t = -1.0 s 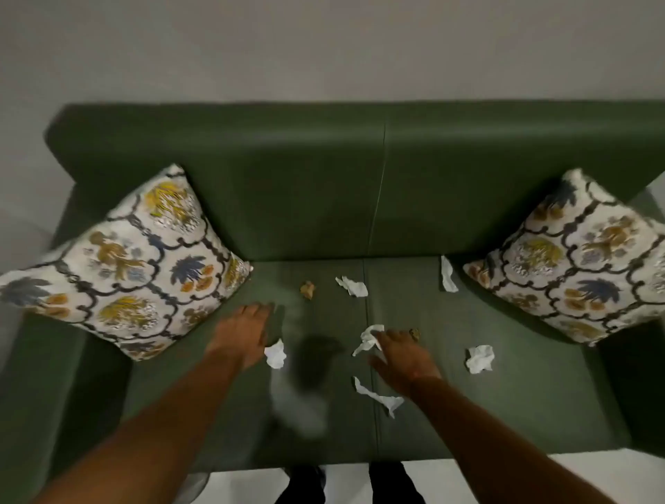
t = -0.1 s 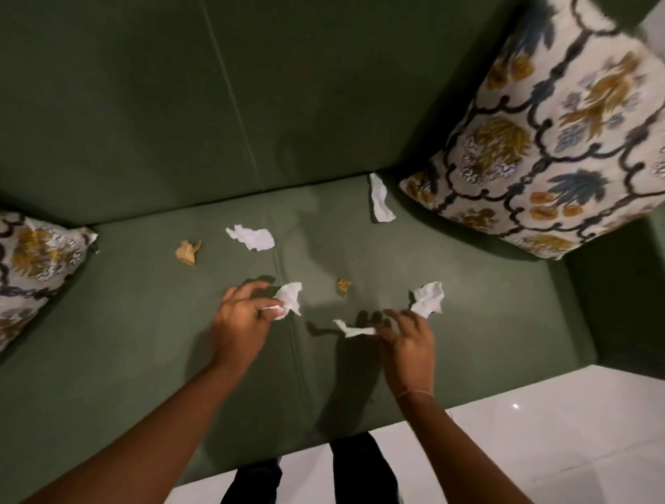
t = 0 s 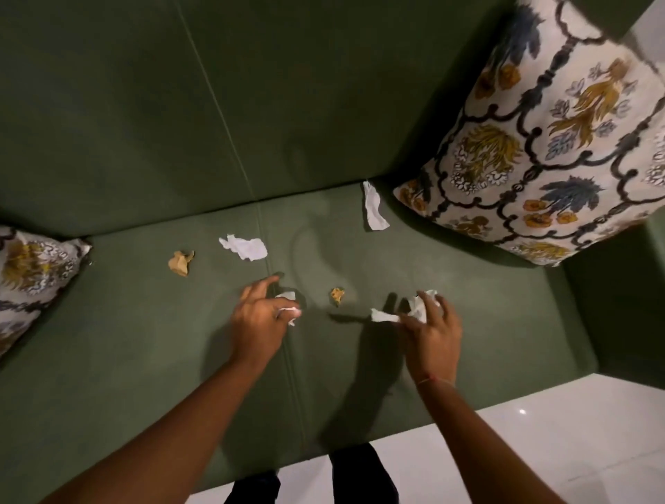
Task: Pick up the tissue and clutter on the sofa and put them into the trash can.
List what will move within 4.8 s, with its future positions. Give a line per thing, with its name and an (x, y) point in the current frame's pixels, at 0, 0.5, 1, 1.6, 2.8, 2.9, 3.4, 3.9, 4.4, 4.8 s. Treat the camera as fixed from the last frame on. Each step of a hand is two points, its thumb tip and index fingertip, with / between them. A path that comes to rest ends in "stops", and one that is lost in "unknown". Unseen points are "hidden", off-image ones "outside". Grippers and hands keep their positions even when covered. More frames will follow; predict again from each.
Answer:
crumpled white tissue with a tail: (289, 307) (288, 333) outside outside hidden hidden hidden hidden hidden hidden
twisted white tissue strip: (386, 316) (389, 323) (165, 468) hidden hidden hidden hidden hidden hidden hidden
crumpled white tissue wad: (422, 306) (404, 334) (217, 461) outside hidden hidden hidden hidden hidden hidden
long folded white tissue: (374, 207) (374, 207) (374, 207) (374, 207) (374, 207) (374, 207) (371, 203) (332, 231) (234, 262) (213, 295)
ragged white tissue: (244, 247) (244, 247) (244, 247) (244, 247) (244, 247) (244, 247) (244, 247) (244, 247) (238, 245) (226, 319)
crumpled tan paper scrap: (181, 263) (181, 263) (181, 263) (181, 263) (181, 263) (181, 263) (181, 263) (181, 263) (189, 263) (150, 323)
small brown scrap: (338, 295) (338, 295) (338, 295) (338, 295) (338, 295) (338, 295) (338, 297) (280, 292) hidden hidden
left hand: (295, 315)/(296, 311) (286, 318)/(290, 313) (105, 484)/(105, 477) outside (68, 440)/(71, 419) (137, 389)/(142, 369) (337, 308)/(337, 283) (279, 291)/(279, 287) (195, 264)/(197, 260) (154, 324)/(151, 316)
right hand: (404, 329)/(403, 320) (409, 323)/(400, 313) (199, 452)/(195, 453) outside (175, 386)/(181, 367) (231, 343)/(236, 326) (370, 221)/(376, 197) (334, 232)/(332, 228) (243, 256)/(248, 246) (220, 312)/(215, 307)

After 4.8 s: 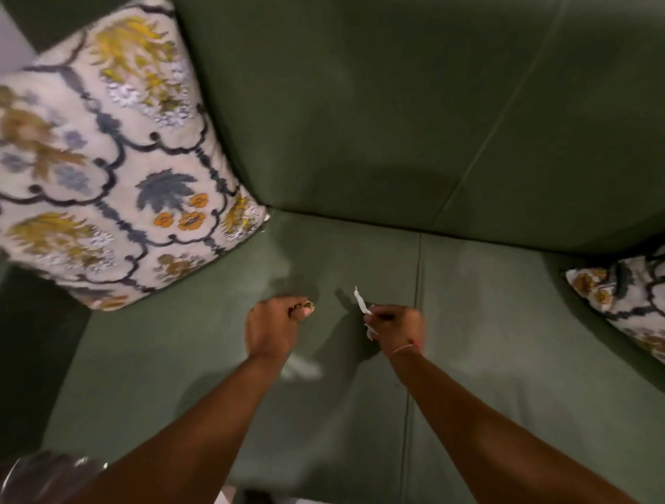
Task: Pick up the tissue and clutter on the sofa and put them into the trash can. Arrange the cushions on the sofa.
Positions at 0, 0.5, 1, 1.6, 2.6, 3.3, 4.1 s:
long folded white tissue: (362, 302) (93, 464) (36, 489) hidden hidden hidden hidden
ragged white tissue: (370, 331) (120, 489) (53, 503) hidden hidden hidden hidden
floral patterned cushion: (109, 166) (109, 166) (109, 166) (109, 166) (92, 173) (237, 170) (398, 232)
floral patterned cushion: (629, 299) (629, 299) (629, 299) (629, 299) (629, 299) (629, 299) outside
left hand: (309, 309)/(306, 300) (47, 498)/(56, 489) outside outside (88, 263)/(65, 241) (194, 232)/(181, 221) (652, 290)/(629, 241)
right hand: (365, 322)/(365, 316) (115, 477)/(109, 469) (39, 496)/(61, 481) (44, 493)/(57, 476) (189, 216)/(215, 173) (295, 237)/(338, 207) outside

